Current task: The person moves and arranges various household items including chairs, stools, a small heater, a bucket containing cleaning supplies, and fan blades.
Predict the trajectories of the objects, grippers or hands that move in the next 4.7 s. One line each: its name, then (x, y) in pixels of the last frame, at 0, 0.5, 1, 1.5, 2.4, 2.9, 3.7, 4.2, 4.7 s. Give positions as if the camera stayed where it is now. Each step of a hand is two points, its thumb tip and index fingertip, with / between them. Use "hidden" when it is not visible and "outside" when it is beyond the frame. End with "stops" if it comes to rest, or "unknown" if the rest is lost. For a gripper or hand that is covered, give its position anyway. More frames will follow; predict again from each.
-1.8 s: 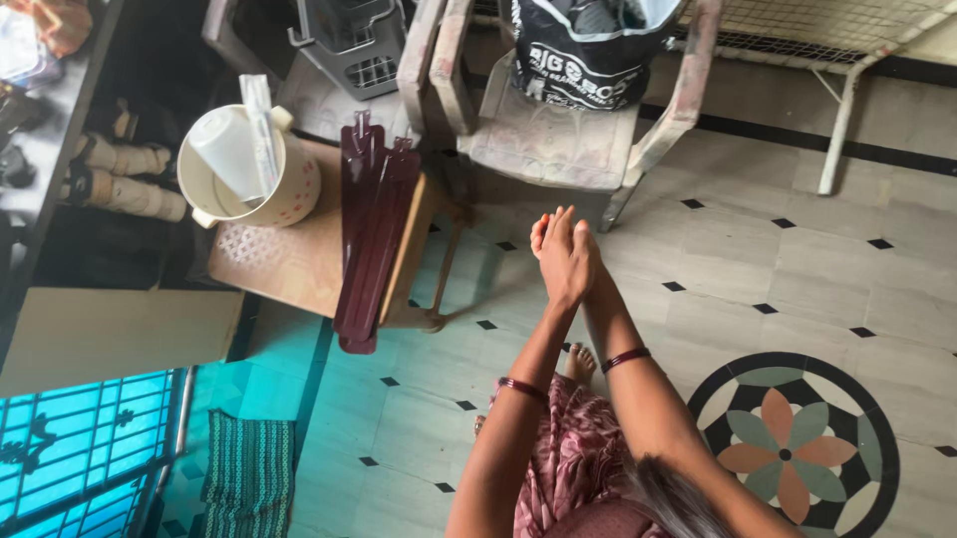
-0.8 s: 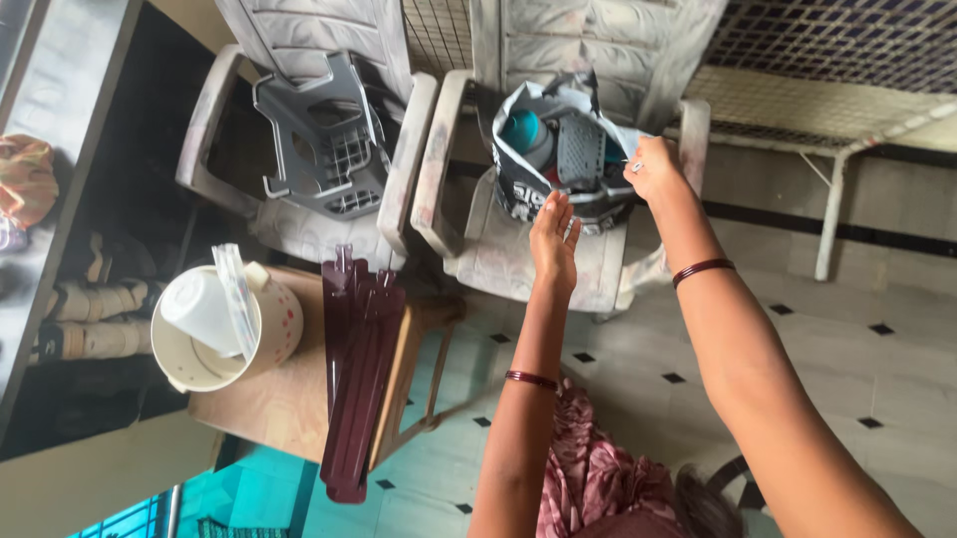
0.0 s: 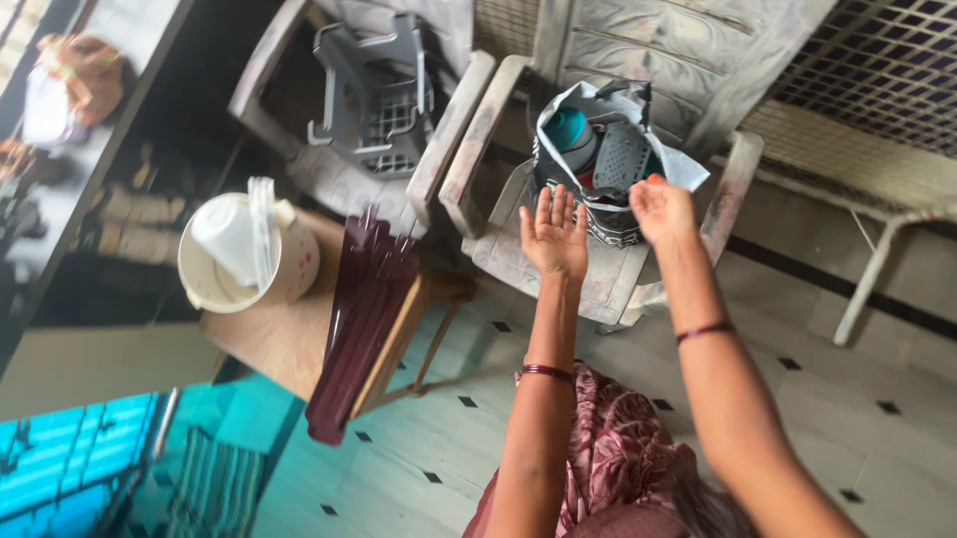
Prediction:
left hand: (523, 209)/(549, 188) (417, 391)/(432, 341) outside outside outside outside outside outside outside
right hand: (653, 181)/(649, 174) (535, 288)/(510, 295) (441, 433)/(419, 449) outside outside outside outside outside outside

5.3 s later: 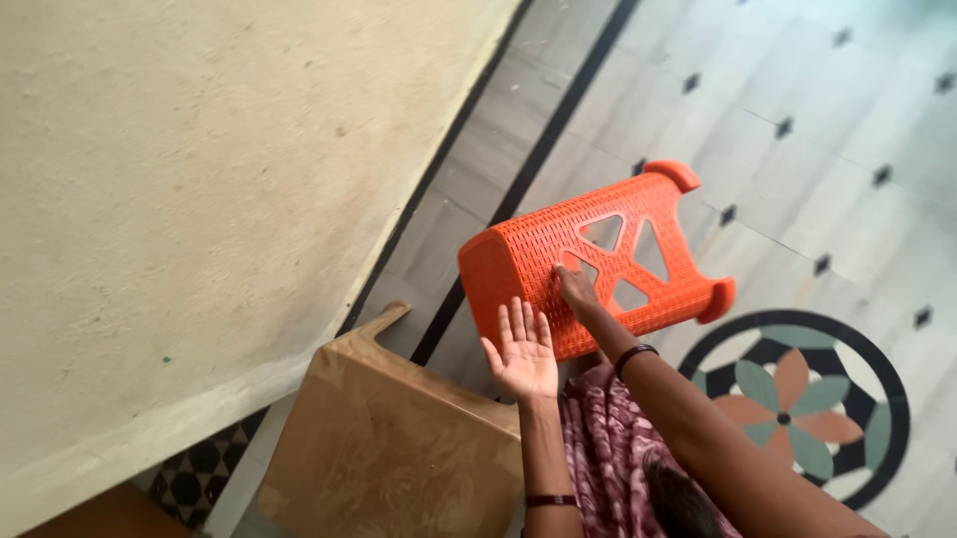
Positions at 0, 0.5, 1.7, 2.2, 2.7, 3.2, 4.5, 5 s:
orange plastic stool: (591, 262) (797, 337) outside outside outside outside outside outside
left hand: (481, 340)/(501, 305) (688, 335)/(718, 310) outside outside outside outside outside outside
right hand: (559, 264)/(558, 286) (817, 348)/(803, 370) outside outside outside outside outside outside

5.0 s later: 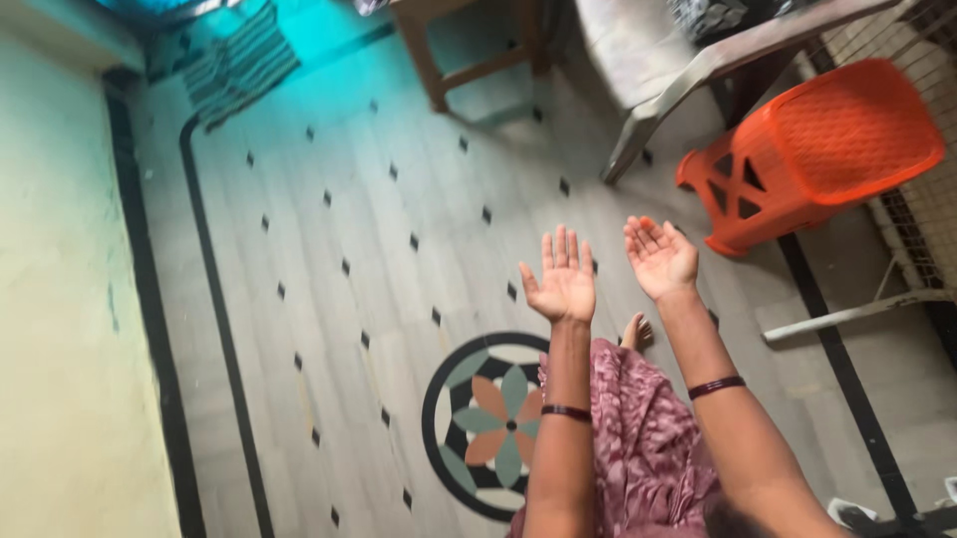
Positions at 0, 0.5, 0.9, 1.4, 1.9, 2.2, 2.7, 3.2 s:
left hand: (521, 264)/(547, 234) (405, 332)/(431, 282) (349, 448)/(367, 377) outside/(318, 494) outside outside outside outside
right hand: (668, 225)/(645, 223) (560, 239)/(530, 237) (479, 288)/(448, 294) (409, 385)/(382, 394) (291, 504)/(264, 517) (271, 530)/(249, 537) outside outside

